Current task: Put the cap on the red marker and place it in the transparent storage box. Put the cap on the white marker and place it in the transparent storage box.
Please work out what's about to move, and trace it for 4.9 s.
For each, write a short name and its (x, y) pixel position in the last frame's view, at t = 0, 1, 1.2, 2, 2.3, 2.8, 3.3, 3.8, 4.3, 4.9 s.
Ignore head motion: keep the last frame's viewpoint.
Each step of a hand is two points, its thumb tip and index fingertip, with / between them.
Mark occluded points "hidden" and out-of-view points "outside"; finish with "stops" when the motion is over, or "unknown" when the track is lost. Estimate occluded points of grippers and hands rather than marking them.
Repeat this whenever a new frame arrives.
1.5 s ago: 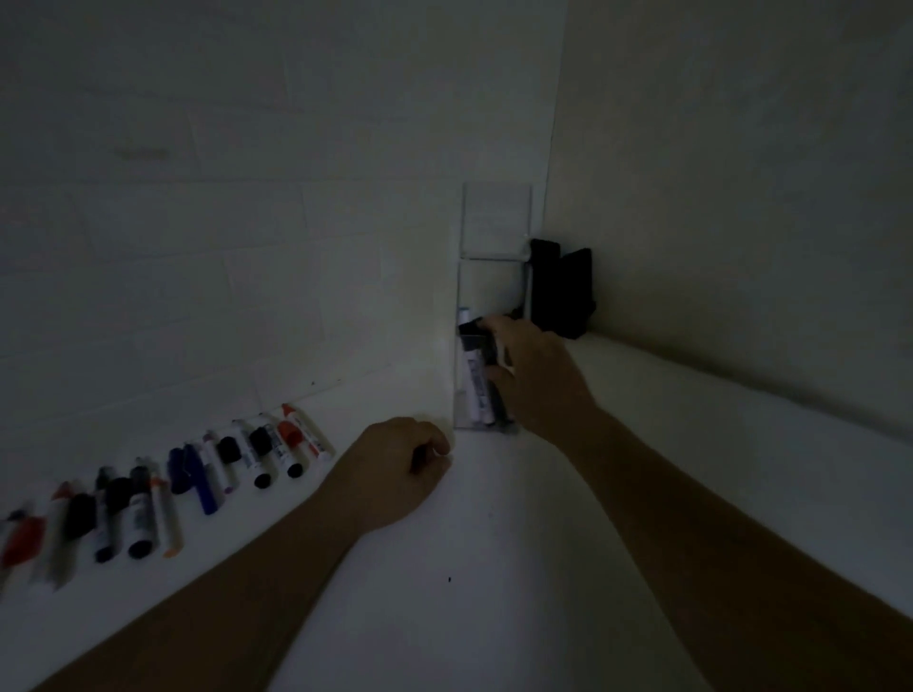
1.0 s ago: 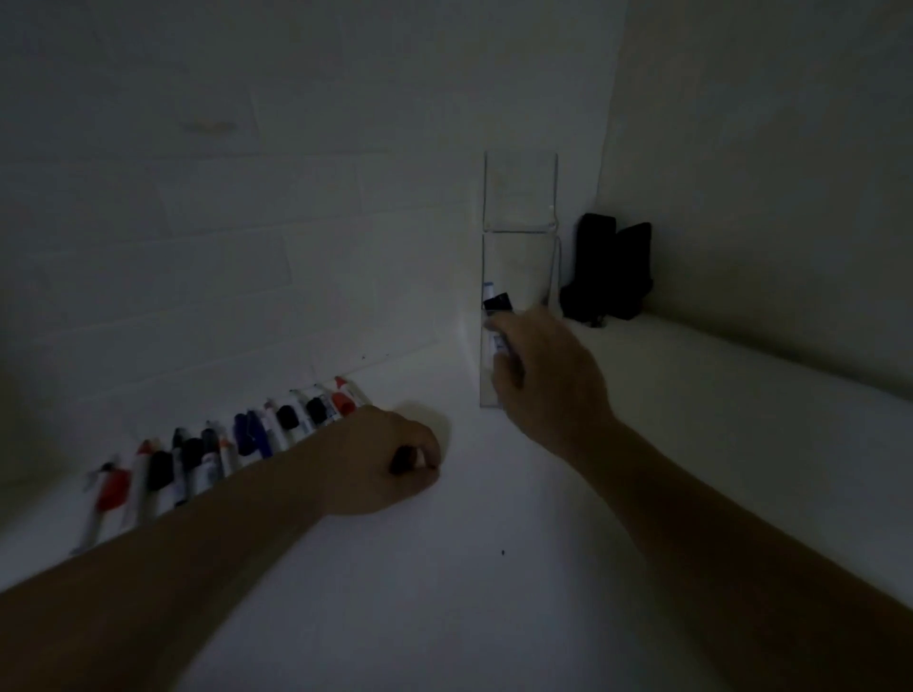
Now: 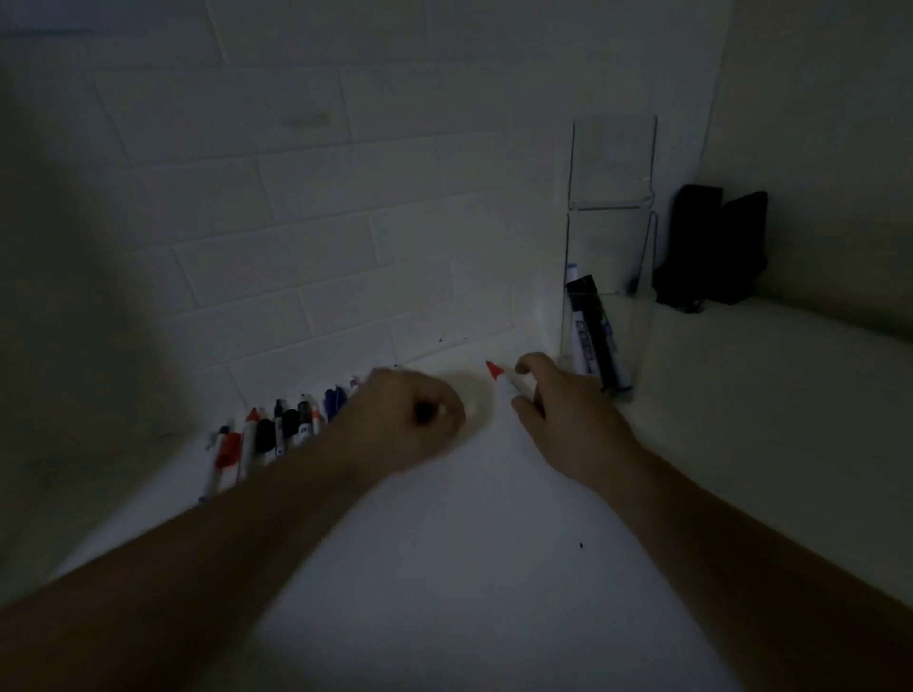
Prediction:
red marker with white barrel: (515, 387) (538, 340) (529, 357) (531, 383) (530, 389) (635, 230) (621, 332) hidden hidden hidden
red marker cap: hidden (485, 362) (455, 360) (488, 382) (490, 384) (651, 172) (624, 294) (589, 296) stops
white marker with black tip: (415, 388) (415, 388) (415, 388) (415, 388) (415, 388) (415, 388) (415, 388) (429, 390) (443, 391) (519, 362)
black marker cap: (397, 391) (397, 391) (397, 391) (397, 391) (397, 391) (397, 391) (397, 391) (397, 391) (397, 391) (412, 377)
left hand: (448, 413)/(462, 422) (483, 367)/(487, 358) (455, 365)/(456, 351) (486, 385)/(496, 371) (489, 387)/(500, 375) (536, 434)/(538, 431) (534, 443)/(539, 450) (432, 374)/(447, 359) (356, 378)/(379, 359) (422, 387)/(408, 390)
right hand: (514, 393)/(515, 373) (531, 370)/(527, 347) (543, 368)/(537, 376) (519, 385)/(529, 392) (515, 384)/(526, 406) (639, 208)/(643, 196) (643, 283)/(621, 275) (546, 351)/(526, 340) (458, 406)/(472, 403) (516, 375)/(515, 357)

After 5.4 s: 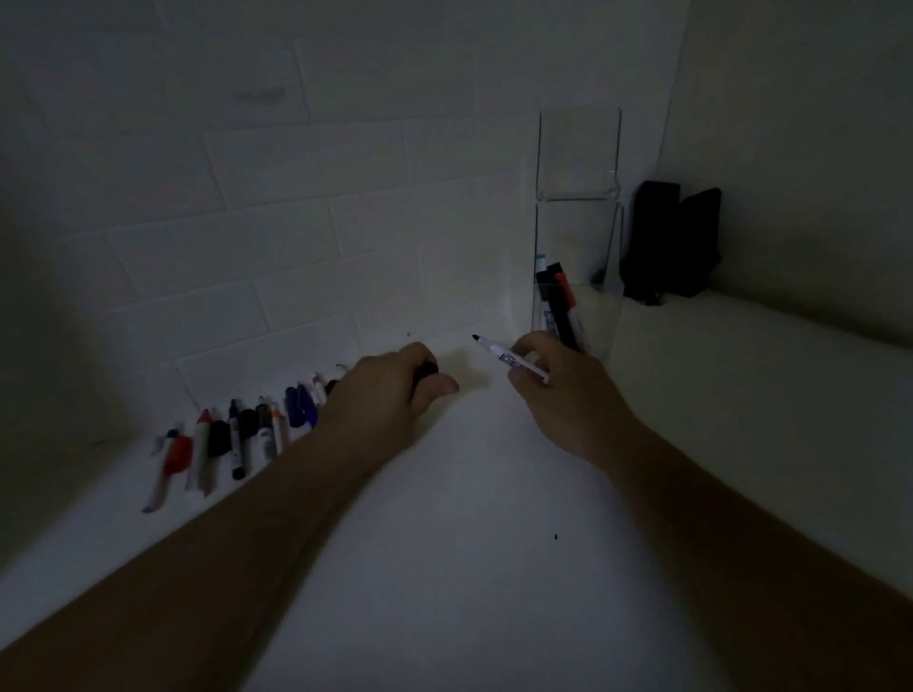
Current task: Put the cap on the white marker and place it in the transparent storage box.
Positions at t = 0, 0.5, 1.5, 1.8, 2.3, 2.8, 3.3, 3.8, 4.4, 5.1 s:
white marker with black tip: (514, 361) (500, 364) (506, 382) (537, 312) (590, 297) (584, 315) (577, 334) stops
black marker cap: (425, 371) (431, 369) (453, 379) (503, 287) (594, 245) (580, 269) (568, 291) stops
white marker with black tip: (327, 400) (327, 400) (327, 400) (327, 400) (327, 400) (327, 400) (318, 396) (462, 415) (494, 383) (521, 385)
black marker cap: (333, 391) (333, 391) (333, 391) (333, 391) (333, 391) (333, 391) (333, 391) (333, 392) (369, 362) (461, 378)
left hand: (452, 372)/(433, 381) (430, 378)/(443, 358) (452, 389)/(453, 378) (487, 397)/(477, 366) (503, 443)/(509, 445) (453, 429)/(454, 438) (297, 389)/(310, 374) (326, 388)/(326, 380) (392, 377)/(372, 364) (458, 387)/(468, 375)
right hand: (516, 363)/(512, 360) (494, 357)/(499, 373) (493, 360)/(489, 370) (525, 315)/(524, 331) (593, 258)/(584, 225) (577, 288)/(561, 264) (369, 424)/(361, 419) (479, 418)/(499, 418) (500, 391)/(512, 408) (502, 381)/(525, 386)

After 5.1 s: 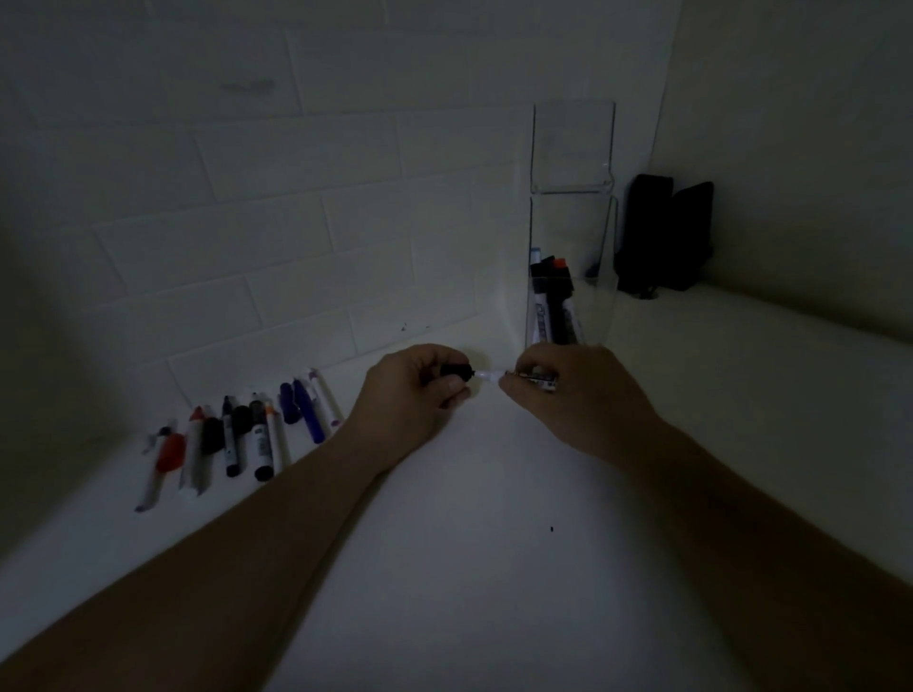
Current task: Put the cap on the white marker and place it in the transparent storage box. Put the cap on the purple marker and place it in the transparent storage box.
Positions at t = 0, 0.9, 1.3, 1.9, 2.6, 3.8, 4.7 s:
white marker with black tip: (516, 378) (515, 382) (527, 363) (590, 282) (579, 326) stops
black marker cap: (456, 372) (466, 382) (488, 353) (582, 219) (571, 281) stops
thin white and purple marker: (324, 398) (324, 398) (324, 398) (324, 398) hidden (463, 386) (492, 375)
left hand: (454, 382)/(463, 370) (466, 391)/(474, 381) (482, 378)/(481, 370) (500, 421)/(498, 420) (387, 389)/(384, 386) (322, 398)/(306, 393) (434, 376)/(445, 374)
right hand: (497, 375)/(520, 380) (498, 387)/(506, 378) (516, 361)/(510, 365) (582, 249)/(582, 192) (483, 343)/(461, 328) (494, 395)/(476, 393) (485, 369)/(487, 378)

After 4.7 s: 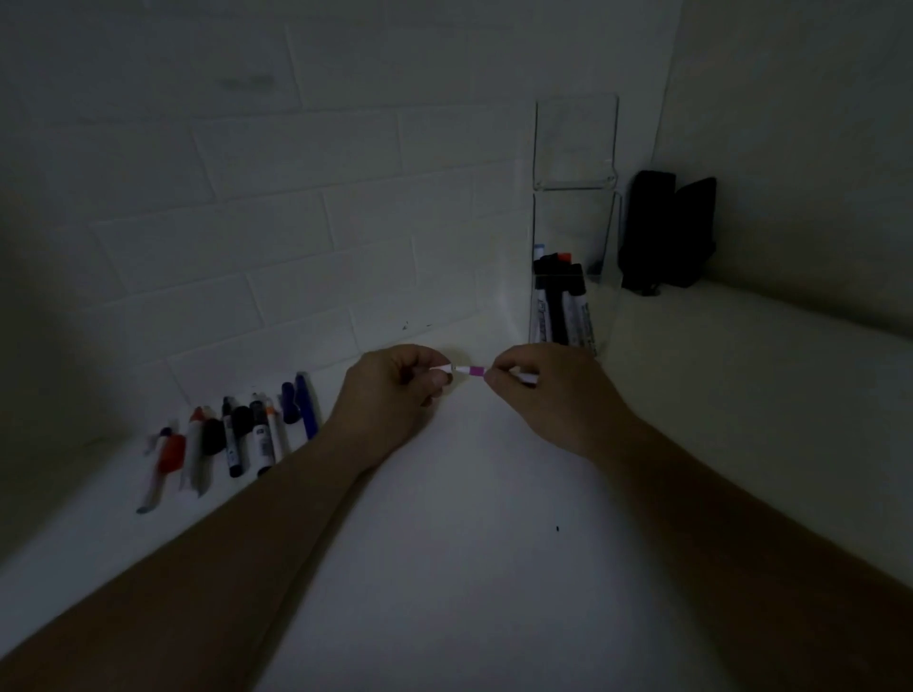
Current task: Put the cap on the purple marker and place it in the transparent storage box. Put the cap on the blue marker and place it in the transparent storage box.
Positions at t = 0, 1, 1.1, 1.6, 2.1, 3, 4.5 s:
thin white and purple marker: (496, 374) (500, 390) (501, 391) (550, 259) (599, 262) (574, 324) (574, 324)
small white marker cap: (441, 370) (456, 386) (458, 389) (560, 225) (602, 243) (565, 293) (565, 293)
blue marker: (307, 405) (307, 405) (307, 405) (307, 405) (307, 405) (307, 405) (505, 341)
blue marker cap: (290, 402) (290, 402) (290, 402) (290, 402) (290, 402) (290, 402) (437, 370)
left hand: (438, 374)/(449, 373) (462, 385)/(465, 387) (466, 385)/(471, 393) (480, 387)/(467, 417) (481, 412)/(481, 420) (239, 372)/(262, 353) (435, 382)/(439, 365)
right hand: (489, 368)/(491, 376) (485, 386)/(489, 394) (488, 389)/(480, 397) (532, 263)/(543, 252) (601, 246)/(598, 222) (333, 424)/(316, 396) (529, 351)/(515, 341)

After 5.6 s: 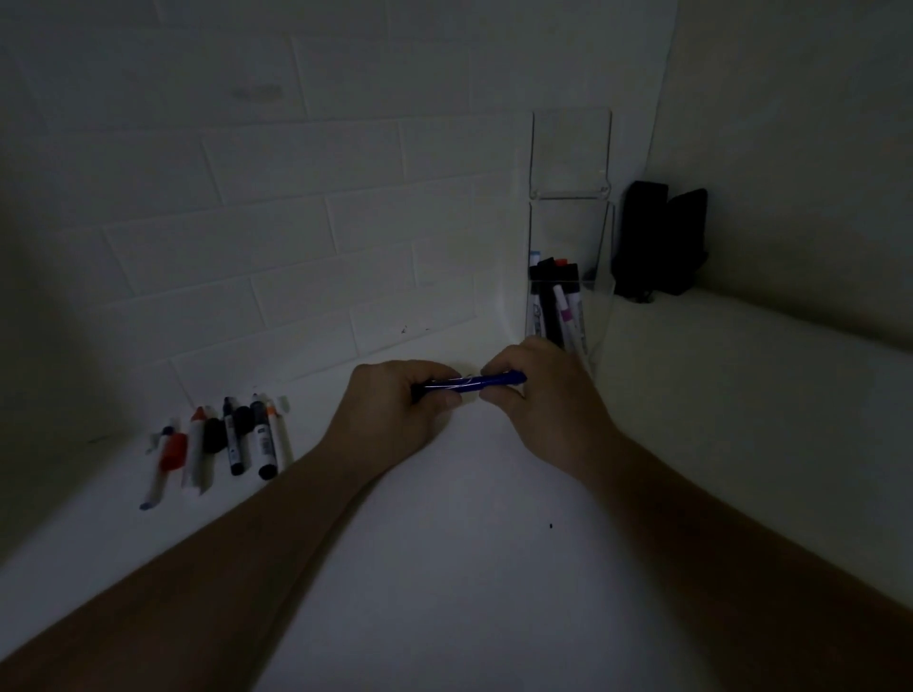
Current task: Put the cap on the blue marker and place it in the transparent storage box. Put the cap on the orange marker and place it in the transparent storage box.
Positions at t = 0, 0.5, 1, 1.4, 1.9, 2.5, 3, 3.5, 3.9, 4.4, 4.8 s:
blue marker: (492, 381) (504, 410) (620, 219) (579, 310) stops
blue marker cap: (439, 385) (455, 408) (654, 149) (582, 272) hidden hidden hidden hidden hidden hidden hidden
thin white and orange marker: (278, 438) (278, 438) (278, 438) (278, 438) (280, 432) (282, 425) (502, 372) (500, 372) (498, 375) stops
small white marker cap: (284, 405) (284, 405) (284, 405) (284, 405) (284, 405) (284, 405) (284, 405) (413, 364) (430, 372) (430, 377) (435, 379)
left hand: (449, 393)/(460, 376) (465, 416)/(479, 404) (484, 411)/(475, 407) (478, 415)/(476, 417) (362, 364)/(372, 358) (228, 374)/(247, 356) (285, 364)/(314, 343) (398, 369)/(406, 363) (424, 387)/(431, 383) (439, 384)/(444, 374) (441, 382)/(438, 368)
right hand: (481, 388)/(484, 374) (491, 418)/(488, 406) (617, 203)/(650, 153) (596, 272)/(588, 283) (457, 371)/(431, 368) (281, 437)/(303, 447) (520, 377)/(499, 372) (508, 374)/(489, 362) (478, 369)/(502, 400) (473, 374)/(506, 407) (478, 375)/(486, 392)

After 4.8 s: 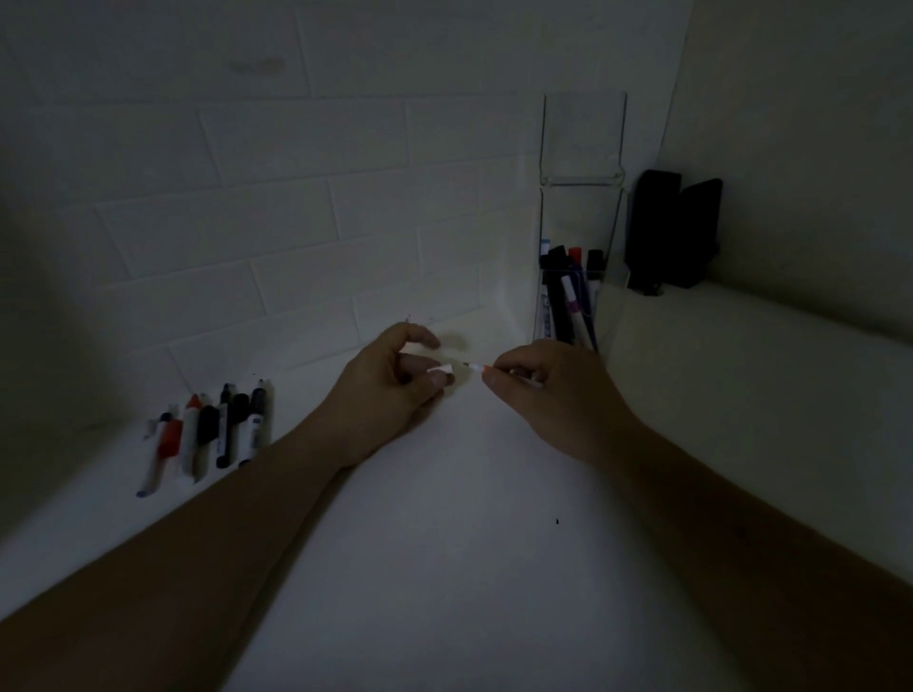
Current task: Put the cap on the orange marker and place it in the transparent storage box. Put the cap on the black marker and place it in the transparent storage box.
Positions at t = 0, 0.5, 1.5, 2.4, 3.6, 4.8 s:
thin white and orange marker: (505, 374) (500, 379) (563, 254) (588, 313) stops
small white marker cap: (441, 370) (445, 372) (571, 222) (584, 284) stops
black and white marker: (254, 424) (254, 424) (254, 424) (254, 424) (464, 375) (516, 360)
black marker cap: (240, 407) (240, 407) (240, 407) (240, 407) (235, 404) (445, 364)
left hand: (446, 372)/(443, 358) (438, 377)/(453, 377) (478, 378)/(483, 367) (493, 426)/(492, 418) (263, 409)/(266, 392) (441, 368)/(455, 362)
right hand: (484, 367)/(491, 384) (477, 372)/(487, 392) (558, 240)/(558, 234) (595, 304)/(601, 247) (474, 371)/(470, 351) (495, 360)/(514, 360)

